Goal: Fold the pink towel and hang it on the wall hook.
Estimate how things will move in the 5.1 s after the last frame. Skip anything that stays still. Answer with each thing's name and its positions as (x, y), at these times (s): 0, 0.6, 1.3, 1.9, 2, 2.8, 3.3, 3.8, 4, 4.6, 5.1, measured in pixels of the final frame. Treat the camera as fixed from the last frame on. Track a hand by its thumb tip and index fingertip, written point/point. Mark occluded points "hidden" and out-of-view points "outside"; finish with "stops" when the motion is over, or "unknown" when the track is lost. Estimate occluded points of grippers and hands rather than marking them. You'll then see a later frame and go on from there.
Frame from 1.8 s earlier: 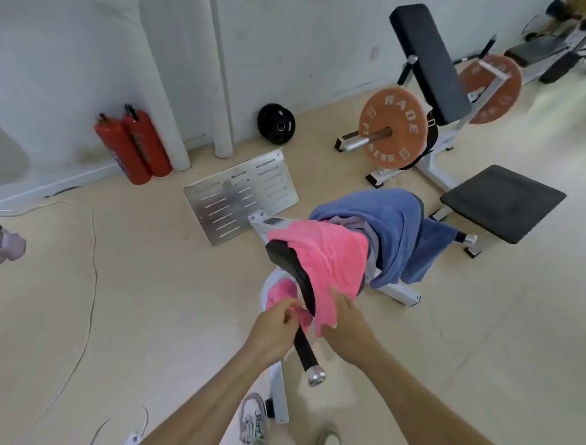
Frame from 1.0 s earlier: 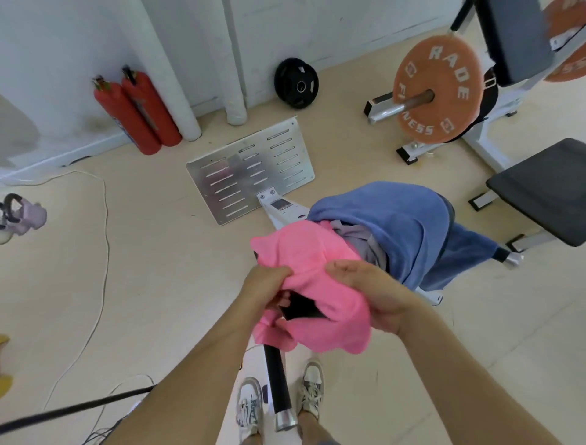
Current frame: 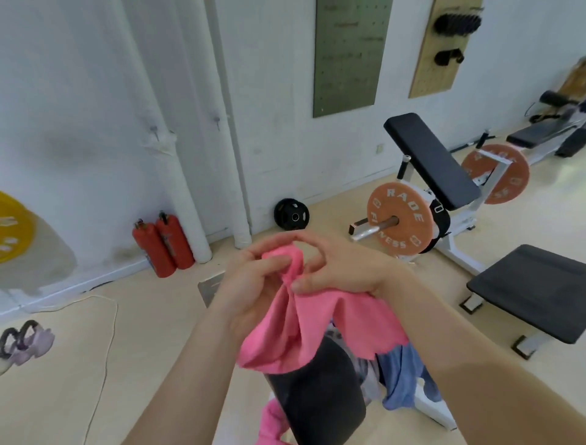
pink towel: (307, 317) (332, 345) (265, 382) (261, 400) (263, 400) outside (260, 443) outside (271, 431) (287, 354) (259, 369)
left hand: (291, 266)/(297, 240) (223, 230)/(223, 231) (140, 296)/(150, 301) (252, 292)/(247, 264) (255, 303)/(255, 278) (280, 328)/(284, 317) (285, 315)/(271, 313) (285, 305)/(264, 313) (291, 354)/(275, 336) (210, 348)/(194, 354) (197, 302)/(192, 310)
right hand: (288, 285)/(276, 243) (330, 283)/(337, 279) (335, 294)/(340, 302) (268, 300)/(249, 269) (268, 287)/(242, 278) (287, 308)/(271, 304) (283, 309)/(260, 309) (272, 307)/(259, 312) (309, 267)/(296, 277) (378, 265)/(365, 265) (347, 265)/(343, 275)

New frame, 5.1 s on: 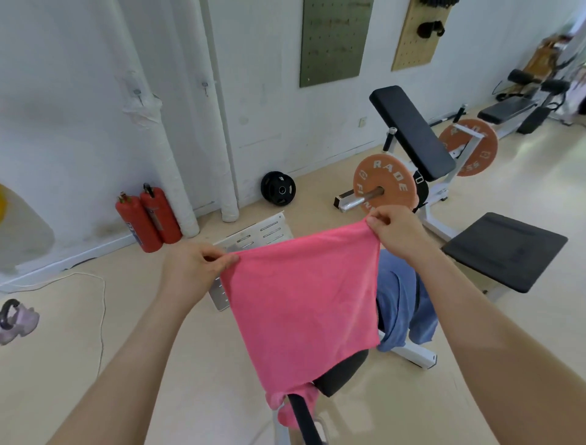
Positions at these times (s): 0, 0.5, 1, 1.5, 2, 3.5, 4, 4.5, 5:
pink towel: (307, 303) (305, 206) (312, 307) (317, 282) (319, 278) (322, 268) (327, 249) (303, 228) (306, 271)
left hand: (236, 253)/(233, 260) (243, 226)/(242, 220) (254, 346)/(256, 341) (257, 285)/(262, 277) (317, 270)/(320, 273) (320, 211)/(325, 204) (292, 201)/(303, 185) (271, 192)/(278, 183) (307, 300)/(313, 296)
right hand: (371, 217)/(367, 226) (369, 196)/(365, 208) (356, 330)/(362, 322) (360, 279)/(358, 270) (346, 217)/(338, 210) (337, 217)/(336, 206) (367, 219)/(371, 218) (334, 191)/(327, 189) (362, 283)/(362, 290)

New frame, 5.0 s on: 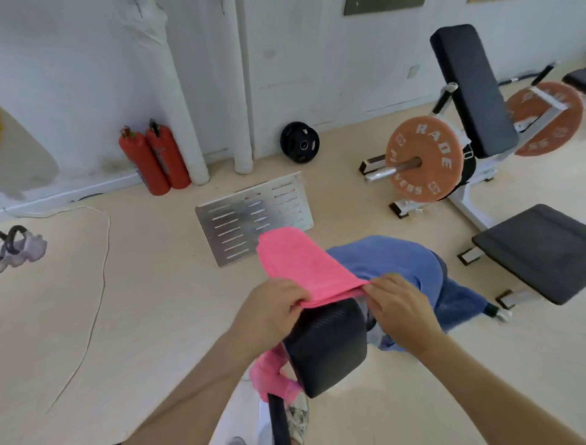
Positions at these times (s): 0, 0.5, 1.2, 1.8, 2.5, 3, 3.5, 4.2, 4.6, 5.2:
pink towel: (304, 269) (326, 325) (329, 342) (318, 312) (301, 318) (301, 329) (303, 330) (76, 391) outside hidden
left hand: (298, 310)/(307, 305) (337, 384)/(343, 387) (332, 340)/(354, 321) (323, 334)/(316, 350) (297, 320)/(297, 316) (300, 300)/(288, 298) (297, 312)/(288, 304) (87, 347)/(56, 315) outside unknown
right hand: (373, 296)/(371, 304) (382, 354)/(375, 359) (364, 385)/(367, 370) (358, 318)/(372, 306) (317, 301)/(328, 304) (313, 301)/(324, 299) (325, 330)/(335, 311) (73, 354)/(116, 320) outside unknown

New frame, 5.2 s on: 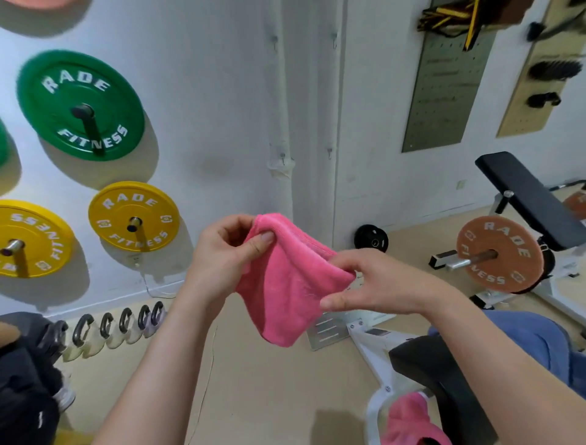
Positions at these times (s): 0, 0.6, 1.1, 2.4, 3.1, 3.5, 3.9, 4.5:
pink towel: (288, 280) (286, 246) (315, 182) (283, 85) (275, 62) (280, 74) (281, 73) (278, 70)
left hand: (272, 235)/(270, 230) (251, 187)/(261, 202) (289, 162)/(300, 162) (282, 61)/(283, 66) (269, 41)/(274, 42) (273, 59)/(276, 52) (273, 64)/(273, 56) (271, 66)/(270, 55)
right hand: (315, 301)/(324, 290) (302, 193)/(325, 215) (328, 148)/(324, 155) (283, 62)/(283, 65) (280, 43)/(283, 40) (282, 58)/(283, 57) (286, 61)/(283, 62) (278, 65)/(282, 57)

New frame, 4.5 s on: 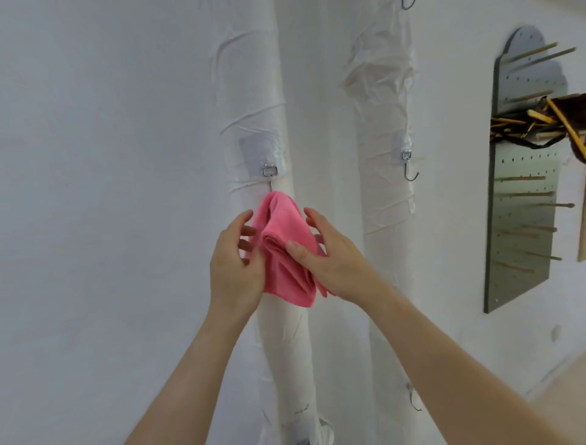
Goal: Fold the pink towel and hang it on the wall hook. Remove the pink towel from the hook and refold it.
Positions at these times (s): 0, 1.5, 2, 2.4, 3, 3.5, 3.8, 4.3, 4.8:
pink towel: (286, 250) (373, 311) hidden hidden hidden hidden hidden hidden hidden
left hand: (261, 239)/(257, 210) outside unknown
right hand: (286, 240)/(295, 210) outside unknown

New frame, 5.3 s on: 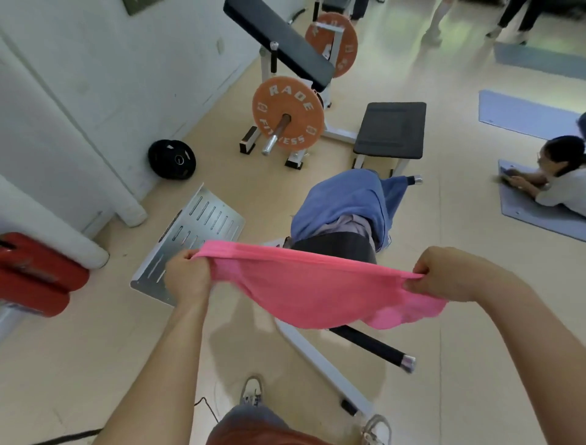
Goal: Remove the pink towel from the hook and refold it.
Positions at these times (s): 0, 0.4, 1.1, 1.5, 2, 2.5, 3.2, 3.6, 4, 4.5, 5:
pink towel: (311, 286) (367, 308) (348, 196) (340, 258) (343, 263) (353, 259) (342, 261) (383, 233) (387, 219) (386, 204) (417, 200)
left hand: (205, 263)/(212, 260) (284, 302)/(286, 315) (257, 207)/(270, 201) (326, 298)/(325, 275) (385, 292)/(385, 300) (364, 305)/(376, 297) (329, 294)/(311, 284) (401, 202)/(417, 167) (443, 123)/(436, 140) (407, 121)/(416, 118) (437, 100)/(441, 106)
right hand: (415, 283)/(438, 287) (448, 297)/(485, 305) (461, 191)/(469, 207) (390, 293)/(386, 295) (434, 282)/(435, 283) (446, 206)/(433, 212) (393, 216)/(385, 211) (400, 196)/(385, 191) (418, 182)/(402, 185) (427, 168)/(401, 164) (450, 116)/(458, 92)

